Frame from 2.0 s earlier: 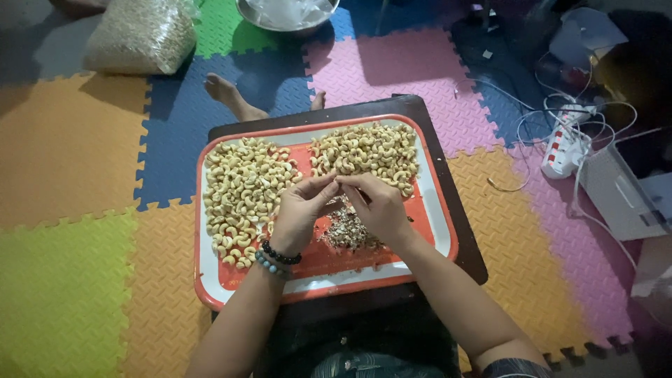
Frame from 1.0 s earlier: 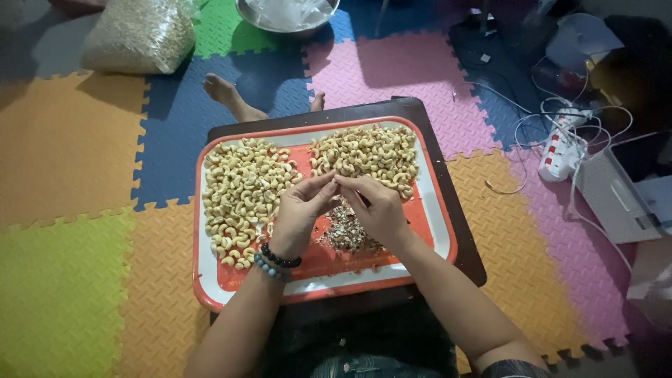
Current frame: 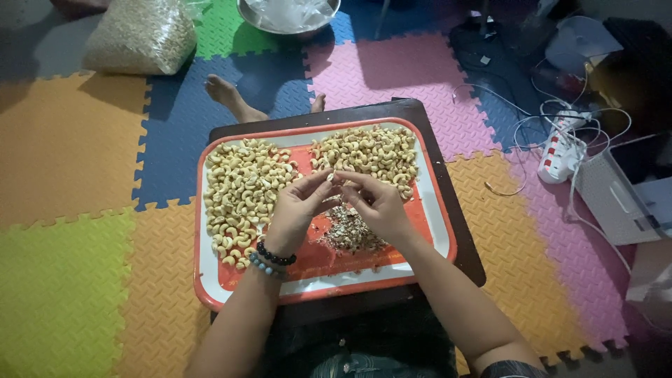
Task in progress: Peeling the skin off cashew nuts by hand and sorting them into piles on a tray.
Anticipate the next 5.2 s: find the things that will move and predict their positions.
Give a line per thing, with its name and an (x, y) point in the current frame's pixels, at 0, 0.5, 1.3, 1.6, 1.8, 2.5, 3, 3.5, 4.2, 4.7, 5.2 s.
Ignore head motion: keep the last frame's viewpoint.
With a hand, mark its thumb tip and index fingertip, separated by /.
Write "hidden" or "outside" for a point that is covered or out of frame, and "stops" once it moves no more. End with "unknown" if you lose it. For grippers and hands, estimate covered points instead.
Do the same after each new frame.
pale cashew nut: hidden hidden hidden hidden hidden hidden (316, 168) (330, 180) (333, 181) stops
left hand: (329, 183)/(330, 170) (327, 181)/(331, 175) (337, 188)/(334, 181) (336, 188)/(335, 180) (334, 186)/(334, 178) (308, 175)/(311, 163) (312, 177)/(316, 170) (336, 187)/(328, 183) (333, 190)/(328, 188) (333, 190)/(329, 190) (337, 193)/(333, 191)
right hand: (346, 189)/(338, 173) (342, 189)/(335, 174) (342, 187)/(337, 179) (350, 181)/(342, 171) (345, 188)/(336, 176) (355, 175)/(349, 169) (356, 175)/(348, 168) (341, 189)/(335, 175) (344, 184)/(337, 171) stops

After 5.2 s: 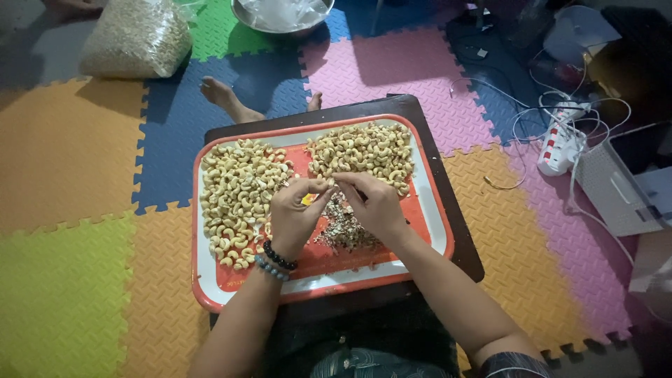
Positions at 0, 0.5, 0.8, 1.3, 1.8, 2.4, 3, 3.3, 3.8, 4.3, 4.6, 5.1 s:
left hand: (333, 191)/(328, 189) (333, 188)/(326, 184) (332, 190)/(326, 187) (337, 191)/(327, 186) (334, 189)/(325, 187) (332, 187)/(329, 189) (331, 186)/(326, 184) (333, 190)/(327, 185) (333, 187)/(326, 179) (331, 187)/(324, 173) (331, 190)/(323, 177) (335, 192)/(326, 179)
right hand: (341, 183)/(333, 175) (339, 189)/(332, 176) (341, 183)/(332, 175) (351, 178)/(344, 161) (341, 185)/(332, 175) (345, 183)/(336, 174) (342, 187)/(334, 178) (339, 189)/(330, 181) (343, 185)/(332, 171) (340, 187)/(332, 174) (340, 189)/(332, 176) (340, 189)/(328, 181)

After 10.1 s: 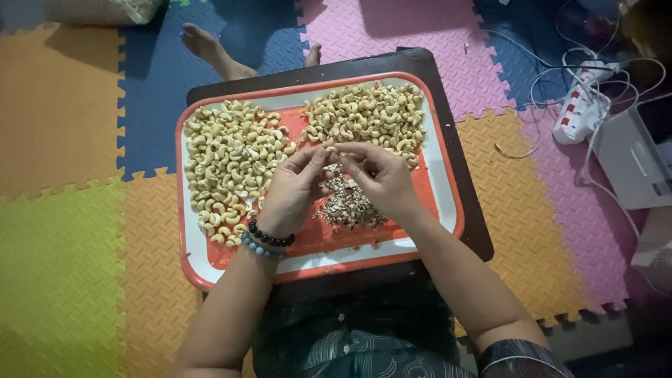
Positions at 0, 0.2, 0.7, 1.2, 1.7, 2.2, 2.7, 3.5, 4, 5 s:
pale cashew nut: hidden hidden hidden (307, 134) (318, 141) (333, 156) (331, 148) (332, 156) stops
left hand: (321, 149)/(328, 145) (326, 152)/(333, 151) (298, 142)/(305, 136) (302, 142)/(305, 129) (319, 147)/(318, 136) (327, 160)/(332, 161) (330, 157)/(331, 144) (336, 167)/(335, 161) (335, 167)/(331, 161) (333, 164)/(330, 157)
right hand: (345, 159)/(337, 146) (345, 157)/(337, 146) (359, 153)/(350, 140) (353, 155)/(346, 142) (350, 157)/(339, 146) (341, 162)/(335, 144) (338, 158)/(332, 139) (343, 154)/(331, 143) (340, 160)/(331, 148) (338, 163)/(329, 143)

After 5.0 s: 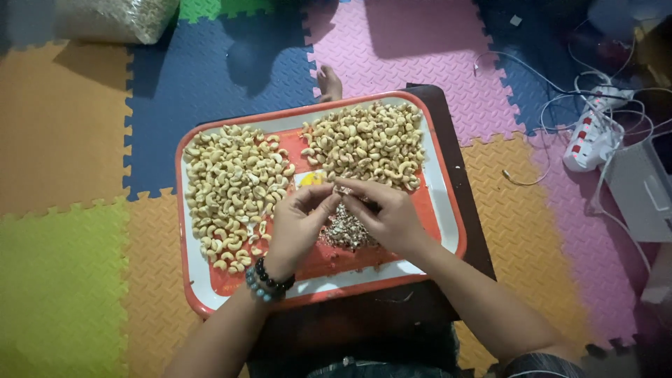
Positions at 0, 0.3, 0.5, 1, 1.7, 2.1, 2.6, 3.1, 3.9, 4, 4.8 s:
pale cashew nut: (339, 190) (339, 197) (337, 201) (338, 202) (340, 201) (340, 201) (339, 204) stops
left hand: (340, 197)/(336, 188) (340, 204)/(337, 196) (340, 207)/(336, 199) (341, 211)/(334, 202) (339, 209)/(337, 204) (338, 208)/(338, 203) (341, 211)/(340, 205) (339, 210)/(339, 204) (339, 213)/(337, 199) (338, 212)/(338, 198) (339, 213)/(341, 204)
right hand: (345, 200)/(336, 181) (349, 205)/(339, 188) (347, 208)/(337, 196) (347, 208)/(341, 195) (351, 208)/(343, 192) (353, 204)/(344, 193) (351, 209)/(341, 198) (348, 213)/(342, 196) (351, 210)/(344, 194) stops

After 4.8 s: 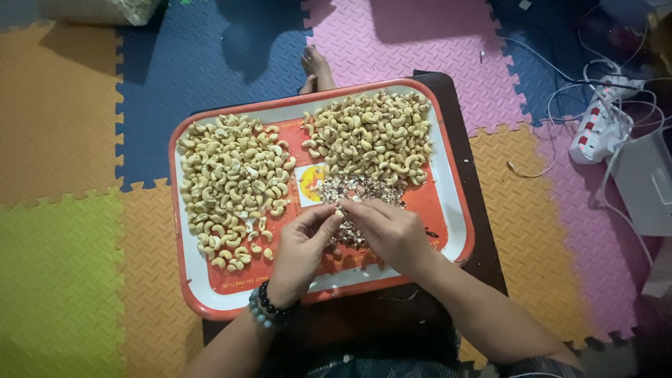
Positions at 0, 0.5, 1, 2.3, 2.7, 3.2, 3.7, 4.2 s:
pale cashew nut: (339, 212) (339, 209) (337, 208) (335, 208) (335, 207) (299, 189) hidden hidden
small dark-handled peeling knife: (430, 233) hidden hidden hidden hidden (453, 224) (464, 218) (464, 219)
left hand: (338, 218)/(340, 206) (336, 217)/(340, 203) (336, 216)/(338, 202) (332, 216)/(341, 207) (333, 218)/(341, 208) (301, 201)/(302, 182) (330, 212)/(332, 193) (338, 220)/(344, 203)
right hand: (352, 214)/(339, 202) (351, 218)/(340, 200) (349, 222)/(342, 203) (351, 217)/(340, 207) (350, 215)/(340, 206) (376, 190)/(372, 165) (389, 187)/(392, 176) (393, 188)/(386, 171)

